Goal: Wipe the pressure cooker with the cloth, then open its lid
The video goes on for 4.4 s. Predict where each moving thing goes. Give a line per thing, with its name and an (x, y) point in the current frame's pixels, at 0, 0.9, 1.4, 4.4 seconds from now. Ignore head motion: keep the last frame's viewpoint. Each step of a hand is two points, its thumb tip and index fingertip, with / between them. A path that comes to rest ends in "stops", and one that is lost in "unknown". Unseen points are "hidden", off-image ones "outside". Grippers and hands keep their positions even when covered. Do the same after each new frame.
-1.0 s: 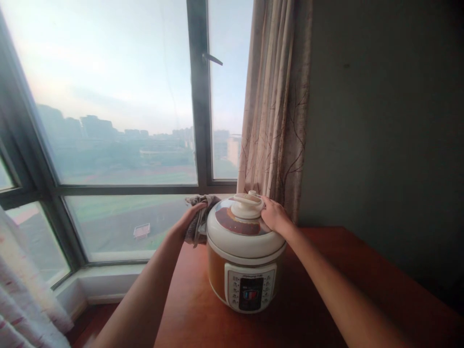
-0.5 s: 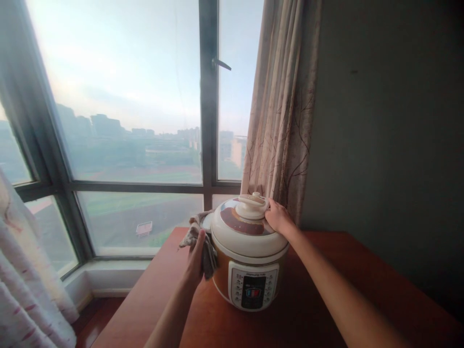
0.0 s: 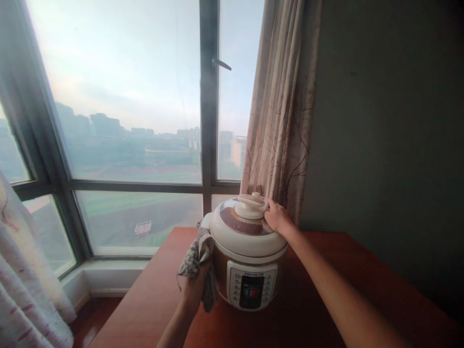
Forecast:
gray patterned cloth: (201, 266) (200, 252) (224, 282) hidden
left hand: (209, 259)/(204, 251) (207, 239)/(207, 237) (233, 273)/(230, 267) unknown

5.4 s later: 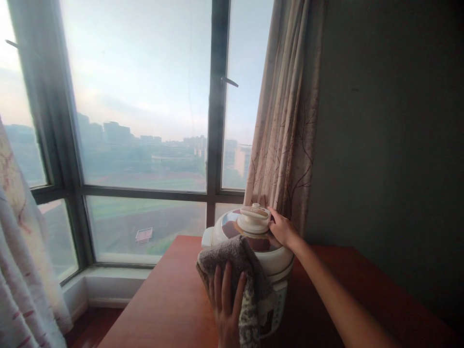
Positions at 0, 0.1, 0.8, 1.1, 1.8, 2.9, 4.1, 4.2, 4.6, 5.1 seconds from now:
gray patterned cloth: (236, 276) (234, 270) (212, 242) (206, 234) (206, 236) hidden (207, 233) (206, 234) (207, 234) hidden
cream and brown pressure cooker lid: (253, 237) (253, 237) (253, 237) (253, 237) (254, 237) (337, 232) (347, 312) (345, 314) (344, 313) (348, 316)
right hand: (271, 221)/(266, 207) (270, 221)/(266, 207) (273, 220)/(268, 206) (276, 213)/(269, 204) (238, 210)/(249, 211) (320, 196)/(327, 200) (334, 273)/(343, 281) (331, 276)/(341, 283) (327, 278)/(338, 283) (306, 238)/(304, 244)

